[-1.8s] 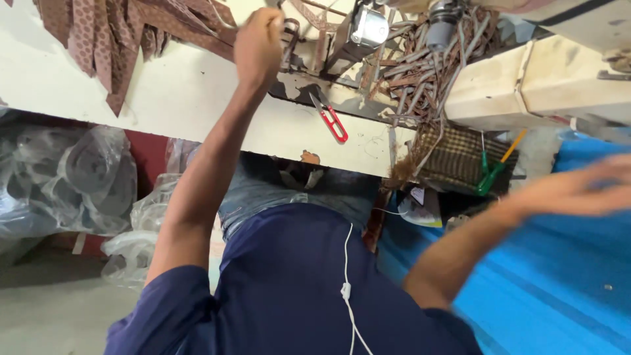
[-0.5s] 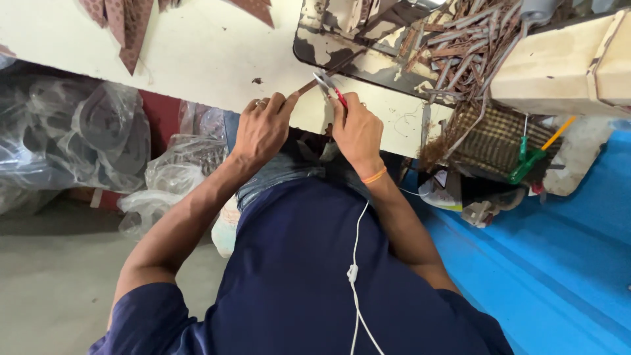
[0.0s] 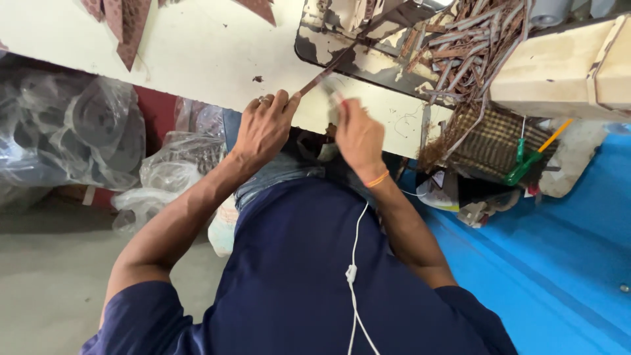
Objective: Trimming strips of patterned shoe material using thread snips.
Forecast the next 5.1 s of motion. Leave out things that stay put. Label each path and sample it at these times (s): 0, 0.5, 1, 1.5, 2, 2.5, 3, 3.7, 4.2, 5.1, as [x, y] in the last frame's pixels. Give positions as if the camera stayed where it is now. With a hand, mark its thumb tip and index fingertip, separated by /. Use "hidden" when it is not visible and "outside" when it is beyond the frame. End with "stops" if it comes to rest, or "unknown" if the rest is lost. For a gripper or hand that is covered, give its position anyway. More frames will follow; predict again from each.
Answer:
red thread snips: [335, 94] [319, 103] [333, 88] [359, 93] [389, 99] stops
thin brown strip: [313, 84] [317, 78] [306, 82] [324, 96] [321, 116] [357, 84] [354, 58] [383, 95] [387, 101] [382, 105]
V-shaped patterned brown strap: hidden hidden hidden hidden hidden hidden [393, 128] [366, 126] [388, 152] [381, 152]
left hand: [287, 112]/[296, 89] [286, 116]/[295, 89] [288, 118]/[295, 88] [291, 119]/[303, 102] [314, 120]/[322, 116] outside [349, 90]/[350, 79] [360, 113]/[367, 106] [367, 131]/[370, 120] [367, 132]/[359, 123]
right hand: [335, 106]/[341, 109] [333, 107]/[337, 110] [331, 108]/[336, 110] [346, 101]/[358, 71] [338, 90]/[327, 88] [361, 101]/[354, 94] [365, 93]/[349, 80] [378, 129]/[376, 122] [387, 112]/[388, 104] [380, 102]/[395, 102]

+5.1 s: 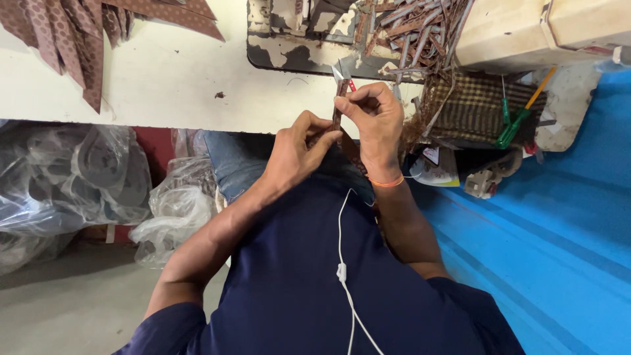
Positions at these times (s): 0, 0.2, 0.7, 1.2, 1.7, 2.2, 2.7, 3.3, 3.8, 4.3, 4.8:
red thread snips: [348, 82] [348, 82] [348, 82] [348, 82] [348, 82] [348, 82] [342, 124] [316, 67] [309, 73] [286, 70] [329, 88]
thin brown strip: [338, 106] [339, 106] [328, 87] [317, 102] [314, 85] [327, 65] [318, 47] [307, 24] [307, 24] [307, 24] hidden
V-shaped patterned brown strap: [350, 151] [349, 149] [338, 126] [352, 62] [355, 48] [360, 32] [394, 43] [394, 43] [394, 43] [394, 43] [353, 11]
patterned brown strap with attached strip: outside outside outside outside outside outside outside [297, 47] [290, 43] [261, 79] hidden
left hand: [334, 134]/[325, 128] [334, 135]/[326, 127] [324, 120]/[318, 107] [334, 34]/[321, 21] [326, 19]/[319, 12] [322, 17]/[324, 4] [312, 38]/outside [278, 55]/[277, 49] [278, 59]/[276, 47] [238, 91]/[239, 80] unknown
right hand: [338, 103]/[352, 100] [339, 101]/[355, 98] [335, 132]/[342, 107] [339, 67]/[348, 23] [334, 47]/[347, 13] [354, 37]/[367, 3] [344, 125]/[355, 108] [332, 73]/[317, 89] [324, 66]/[311, 92] [308, 70]/[299, 99] [327, 102]/[336, 90]

